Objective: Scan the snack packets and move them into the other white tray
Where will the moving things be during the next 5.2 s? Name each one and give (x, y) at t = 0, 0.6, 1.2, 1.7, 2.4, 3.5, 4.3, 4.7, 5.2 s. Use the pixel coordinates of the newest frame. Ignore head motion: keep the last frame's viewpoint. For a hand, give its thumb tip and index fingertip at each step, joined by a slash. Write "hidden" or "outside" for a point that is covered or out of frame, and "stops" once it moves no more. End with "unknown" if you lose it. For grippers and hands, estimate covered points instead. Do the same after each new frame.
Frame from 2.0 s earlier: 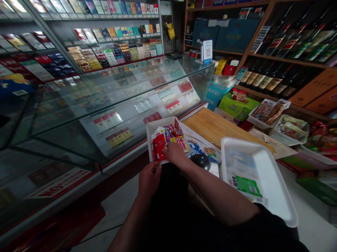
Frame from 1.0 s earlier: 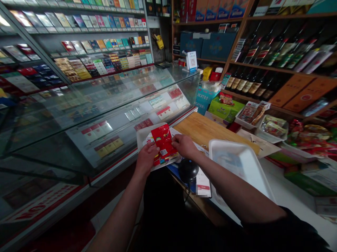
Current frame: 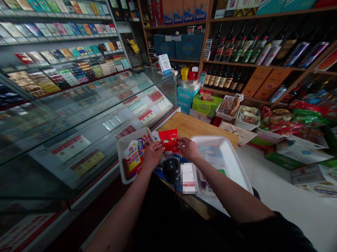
red snack pouch: (168, 141) (169, 144) (171, 140) (192, 144) (211, 167) (214, 169) stops
left hand: (165, 148)/(161, 144) (166, 150)/(161, 146) (168, 147)/(164, 143) (188, 152)/(185, 146) (207, 173)/(204, 164) (132, 172)/(131, 168) (118, 187)/(118, 180) (118, 186)/(117, 179) (114, 175)/(113, 172)
right hand: (179, 147)/(177, 142) (179, 151)/(176, 146) (183, 147)/(180, 143) (204, 154)/(202, 149) (223, 176)/(219, 172) (163, 167)/(161, 163) (123, 178)/(126, 171) (124, 177)/(126, 171) (134, 175)/(131, 173)

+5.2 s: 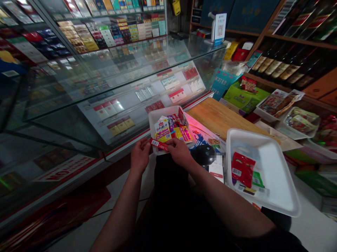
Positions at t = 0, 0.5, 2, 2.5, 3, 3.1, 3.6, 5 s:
long thin red snack stick: (160, 145) (185, 141) (214, 141) (214, 138) (213, 138) (213, 138) (218, 139) (245, 178)
left hand: (150, 143)/(148, 139) (172, 141)/(168, 135) (201, 139)/(196, 131) (201, 136)/(202, 129) (200, 137)/(200, 130) (200, 137)/(200, 130) (206, 136)/(206, 130) (244, 161)/(248, 159)
right hand: (169, 148)/(166, 145) (199, 138)/(194, 137) (231, 141)/(230, 138) (231, 139)/(229, 135) (230, 140)/(228, 137) (230, 140)/(227, 137) (235, 140)/(234, 137) (254, 190)/(249, 186)

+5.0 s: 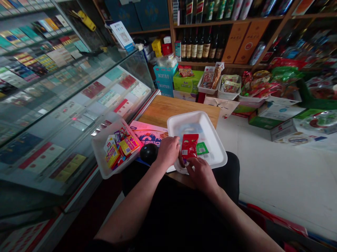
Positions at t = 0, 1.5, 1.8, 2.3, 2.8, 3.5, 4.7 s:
small red snack packet with blue end: hidden hidden hidden hidden (120, 157) (109, 156) (136, 142)
left hand: (178, 145)/(181, 141) (102, 175)/(102, 169) (113, 169)/(113, 162) (116, 149)/(119, 144) (117, 155)/(120, 152) (98, 156)/(99, 153) (126, 144)/(126, 138)
right hand: (190, 166)/(187, 164) (123, 166)/(121, 162) (126, 154)/(122, 147) (118, 160)/(122, 154) (123, 166)/(121, 161) (117, 155)/(118, 151) (146, 139)/(142, 133)

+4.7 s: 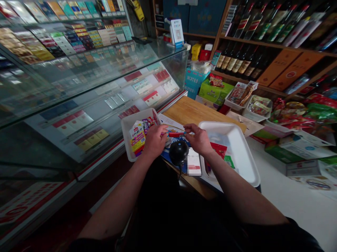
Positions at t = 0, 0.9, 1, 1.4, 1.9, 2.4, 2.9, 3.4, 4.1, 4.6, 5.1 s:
small red snack packet with blue end: (176, 134) (177, 137) (177, 137) (176, 138) (175, 140) (178, 137) (198, 143) (211, 161) stops
left hand: (166, 133)/(168, 128) (170, 134)/(172, 130) (170, 134)/(172, 130) (169, 134)/(171, 129) (170, 134)/(171, 130) (171, 133)/(173, 128) (194, 139)/(197, 135) (213, 153)/(218, 151) (215, 162)/(220, 159) (188, 158)/(191, 154) (156, 143)/(156, 138)
right hand: (187, 135)/(184, 128) (188, 137)/(184, 131) (188, 137)/(184, 131) (187, 137)/(184, 132) (187, 137)/(184, 132) (190, 135)/(189, 131) (212, 146)/(210, 140) (228, 169)/(224, 166) (228, 175)/(225, 173) (222, 166)/(219, 165) (181, 163)/(178, 155)

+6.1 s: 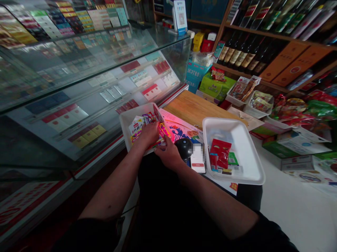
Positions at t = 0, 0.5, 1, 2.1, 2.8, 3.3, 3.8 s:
yellow and pink candy pack: (163, 132) (158, 133) (146, 136) (170, 125) (181, 126) (179, 129) (178, 130)
left hand: (158, 129)/(159, 126) (149, 132)/(150, 127) (139, 138)/(137, 131) (169, 139)/(155, 119) (180, 144)/(170, 124) (178, 144)/(169, 126) (176, 144)/(167, 126)
right hand: (155, 150)/(163, 134) (154, 150)/(160, 136) (151, 151)/(155, 136) (180, 140)/(187, 121) (194, 140)/(198, 123) (195, 139)/(195, 126) (194, 140)/(193, 127)

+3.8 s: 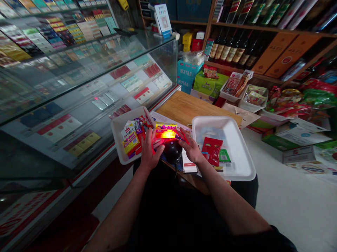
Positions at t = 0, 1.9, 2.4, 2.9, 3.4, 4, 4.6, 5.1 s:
yellow and pink candy pack: (166, 132) (211, 129) (211, 133) stops
left hand: (163, 146)/(152, 129) (226, 133)/(219, 126) (231, 145)/(226, 132) (174, 153)/(167, 139) (173, 158)/(169, 141) (161, 154)/(155, 142) (130, 154)/(123, 144) (131, 154)/(127, 136)
right hand: (179, 141)/(180, 128) (226, 136)/(232, 127) (224, 137)/(225, 130) (195, 148)/(192, 140) (182, 155)/(178, 143) (176, 145)/(175, 135) (137, 152)/(134, 143) (132, 148)/(134, 142)

